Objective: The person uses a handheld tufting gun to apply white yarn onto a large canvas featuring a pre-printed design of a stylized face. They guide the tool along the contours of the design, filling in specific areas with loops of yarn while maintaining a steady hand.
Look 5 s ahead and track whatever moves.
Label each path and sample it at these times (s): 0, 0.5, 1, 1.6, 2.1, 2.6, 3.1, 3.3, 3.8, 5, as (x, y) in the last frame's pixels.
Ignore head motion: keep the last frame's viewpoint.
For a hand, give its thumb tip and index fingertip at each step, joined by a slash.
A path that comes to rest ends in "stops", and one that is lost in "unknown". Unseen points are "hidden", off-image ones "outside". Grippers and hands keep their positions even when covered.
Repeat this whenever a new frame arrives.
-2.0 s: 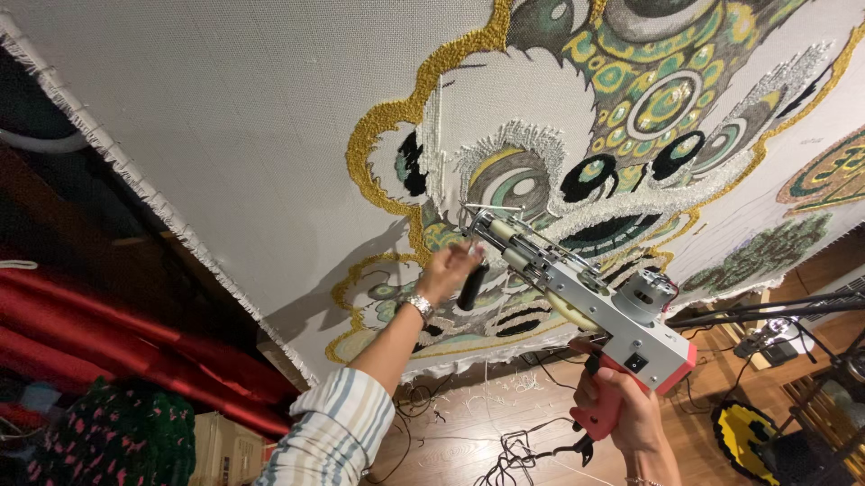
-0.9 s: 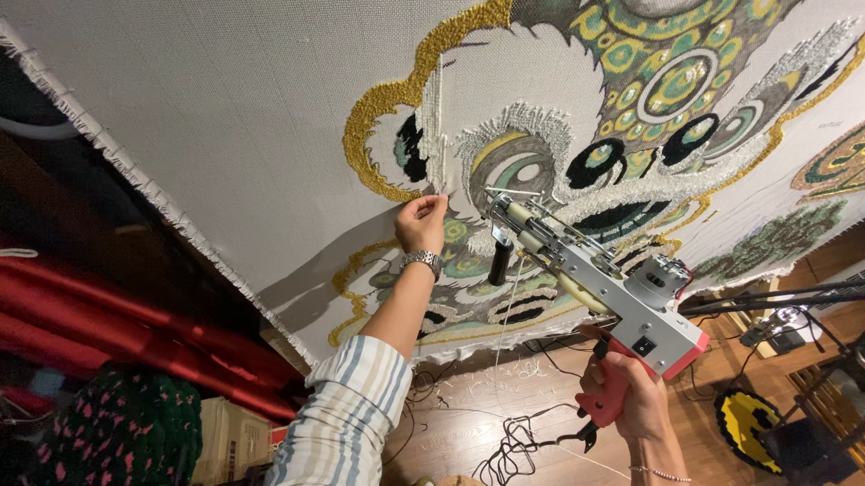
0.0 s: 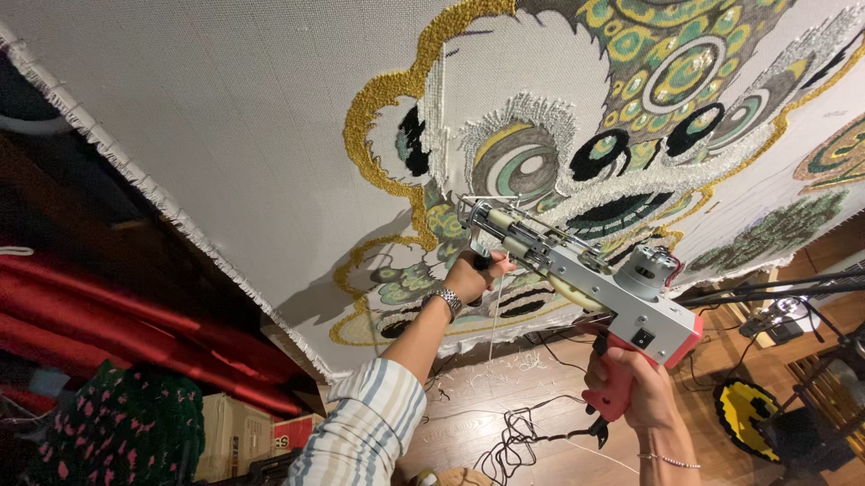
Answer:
grey and red tufting gun: (604, 293) (593, 290) (584, 285) (587, 288) (589, 287) (582, 280) (564, 268) (552, 267) (514, 272) (516, 271)
white yarn strand: (496, 308) (484, 311) (476, 313) (482, 309) (481, 309) (479, 308) (474, 300) (474, 302) (478, 317) hidden
left hand: (508, 265)/(505, 266) (502, 269)/(491, 272) (496, 268)/(488, 273) (502, 271)/(496, 270) (500, 266)/(496, 266) (496, 263)/(493, 259) (483, 254)/(478, 259) (472, 249)/(467, 257) (435, 235)/(421, 241) (443, 227)/(425, 234)
right hand: (614, 353)/(585, 331) (600, 349)/(573, 328) (590, 344)/(564, 325) (592, 345)/(567, 327) (595, 347)/(570, 326) (590, 336)/(563, 318) (574, 328)/(554, 309) (555, 324)/(548, 309) (511, 326)/(518, 312) (507, 326)/(511, 330)

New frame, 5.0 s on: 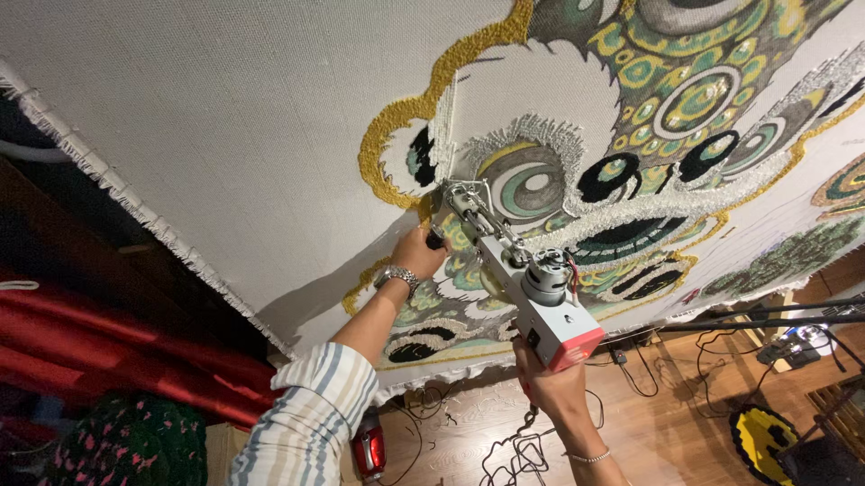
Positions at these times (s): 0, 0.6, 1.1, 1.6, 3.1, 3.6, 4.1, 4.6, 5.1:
grey and red tufting gun: (524, 286) (612, 294) (614, 303) (595, 307) (527, 290) (521, 285) (524, 284) (524, 283) (531, 280)
white yarn strand: hidden (508, 319) (510, 323) (501, 328) (639, 451) stops
left hand: (452, 243)/(435, 249) (523, 265)/(517, 261) (521, 274)/(519, 270) (512, 284)/(508, 288) (447, 263)/(435, 274) (433, 255)/(424, 256) (432, 252)/(425, 257) (433, 247)/(426, 248) (436, 244)/(424, 249)
right hand: (516, 339)/(520, 344) (625, 357)/(598, 336) (626, 369)/(595, 345) (606, 368)/(584, 350) (528, 344)/(533, 340) (521, 340)/(524, 337) (521, 339)/(523, 335) (521, 339)/(521, 338) (527, 338)/(524, 330)

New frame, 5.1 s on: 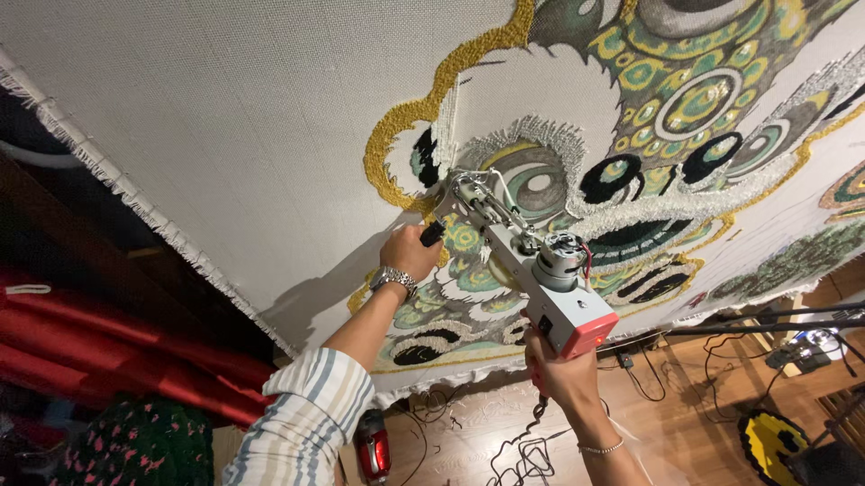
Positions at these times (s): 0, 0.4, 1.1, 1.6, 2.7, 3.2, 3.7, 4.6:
grey and red tufting gun: (534, 277) (537, 274) (544, 261) (542, 261) (627, 271) (640, 287) (613, 296) (603, 292)
white yarn strand: (635, 443) (635, 443) (635, 443) (635, 443) (542, 310) (534, 329) (508, 339) (501, 332)
left hand: (440, 242)/(428, 247) (440, 236)/(425, 233) (441, 225)/(428, 233) (440, 220)/(432, 220) (533, 247)/(530, 240) (533, 270)/(536, 269) (508, 291)/(509, 297) (497, 290)/(499, 296)
right hand: (529, 333)/(527, 325) (530, 325)/(531, 324) (535, 322)/(534, 320) (536, 321)/(532, 315) (644, 345)/(609, 314) (658, 353)/(631, 323) (624, 358)/(591, 337) (611, 352)/(579, 332)

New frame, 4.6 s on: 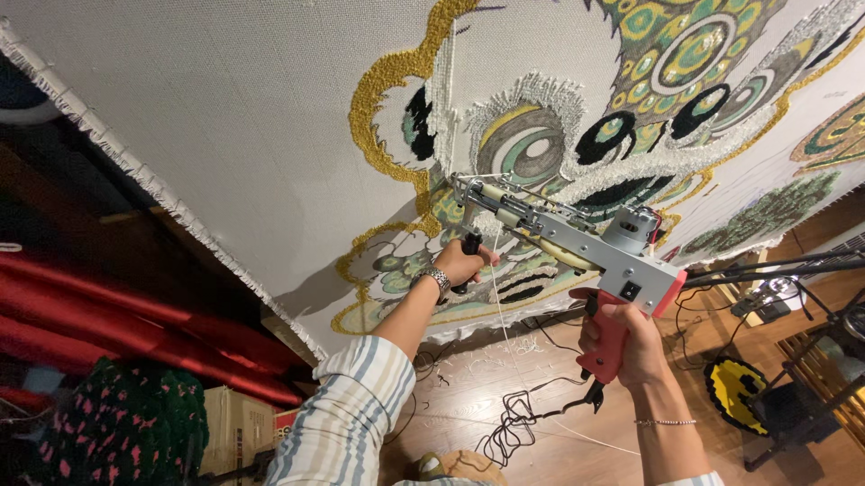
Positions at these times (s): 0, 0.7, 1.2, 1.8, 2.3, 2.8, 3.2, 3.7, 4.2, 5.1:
grey and red tufting gun: (599, 254) (592, 250) (605, 260) (603, 258) (596, 250) (542, 244) (532, 248) (536, 246) (535, 239) (538, 226)
white yarn strand: (497, 297) (502, 292) (506, 299) (502, 296) (501, 289) (652, 382) stops
left hand: (490, 257)/(491, 262) (494, 249)/(495, 255) (500, 261)/(500, 265) (498, 260)/(499, 265) (495, 252)/(494, 257) (456, 230)/(437, 238) (435, 220)/(417, 226) (434, 218)/(421, 220) (432, 214)/(421, 214) (433, 201)/(416, 202)
right hand: (609, 312)/(575, 294) (602, 305)/(571, 288) (617, 317)/(586, 302) (617, 316)/(582, 300) (608, 307)/(575, 290) (548, 298)/(538, 283) (532, 302)/(528, 299) (533, 303)/(525, 294) (532, 296)/(526, 292) (535, 288)/(530, 282)

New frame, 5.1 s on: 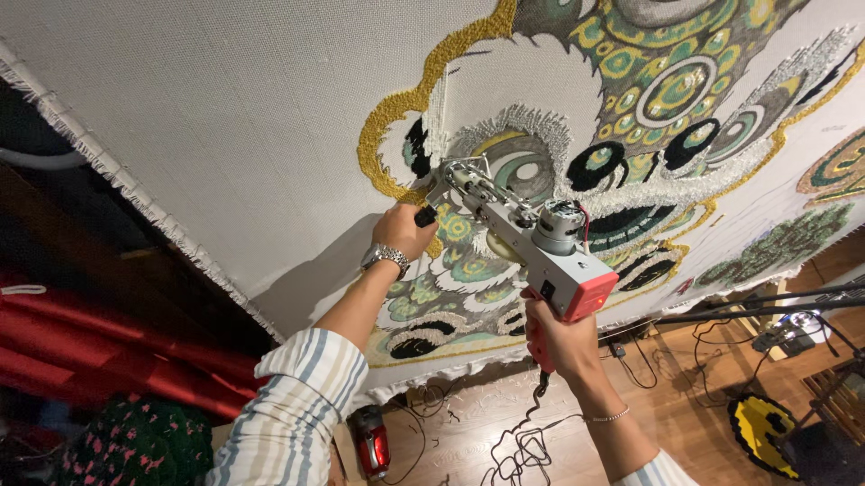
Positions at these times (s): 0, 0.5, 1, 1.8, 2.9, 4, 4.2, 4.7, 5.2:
grey and red tufting gun: (534, 247) (538, 241) (540, 236) (543, 233) (592, 231) (710, 232) (676, 232) (553, 224) (502, 254)
white yarn strand: (611, 367) (611, 367) (611, 367) (611, 367) (556, 276) (605, 313) (639, 324) (738, 424) (808, 456)
left hand: (436, 225)/(421, 227) (436, 218)/(422, 221) (435, 214)/(422, 213) (440, 203)/(426, 205) (506, 220)/(499, 213) (584, 250)/(591, 254) (552, 241)/(556, 251) (496, 244)/(497, 248) (458, 260)/(457, 267)
right hand: (531, 304)/(527, 299) (534, 298)/(534, 294) (534, 292)/(532, 289) (537, 288)/(532, 287) (599, 300)/(577, 276) (570, 345)/(567, 329) (669, 394)/(675, 400) outside (834, 188)/(793, 181)

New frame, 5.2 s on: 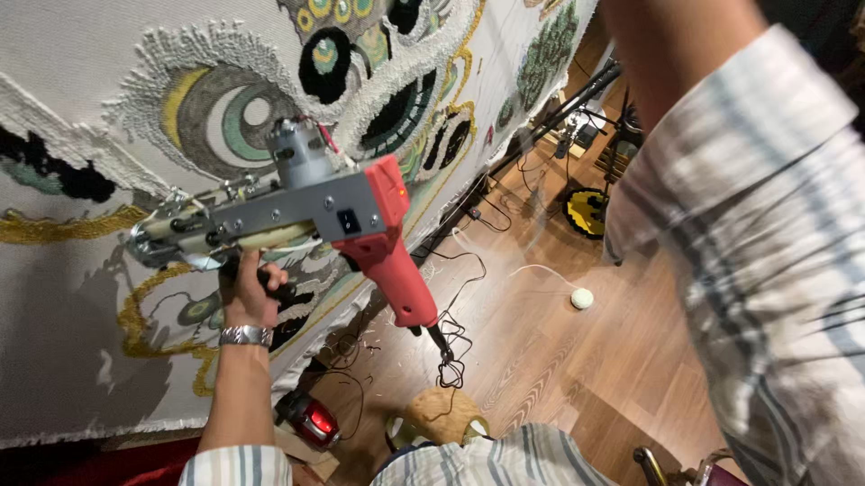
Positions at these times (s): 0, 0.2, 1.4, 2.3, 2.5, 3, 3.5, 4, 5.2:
grey and red tufting gun: (297, 209) (294, 230) (411, 188) (393, 200) (389, 200) (387, 201) (379, 200) (344, 202) (320, 211)
white yarn strand: (538, 267) (501, 195) (194, 353) stops
left hand: (251, 244)/(259, 250) (233, 265)/(237, 267) (318, 241)/(320, 245) (298, 243)/(291, 242) (298, 243)/(288, 241) (297, 244)/(289, 242) (284, 243)/(281, 240) (249, 241)/(239, 255) (201, 241)/(188, 247)
right hand: outside (486, 76)/(471, 86) (434, 220)/(420, 235) (406, 248)/(403, 245) (401, 247)/(396, 243) (397, 247)/(393, 243) (389, 246)/(388, 244) (354, 251)/(360, 244) (330, 263)/(343, 264)

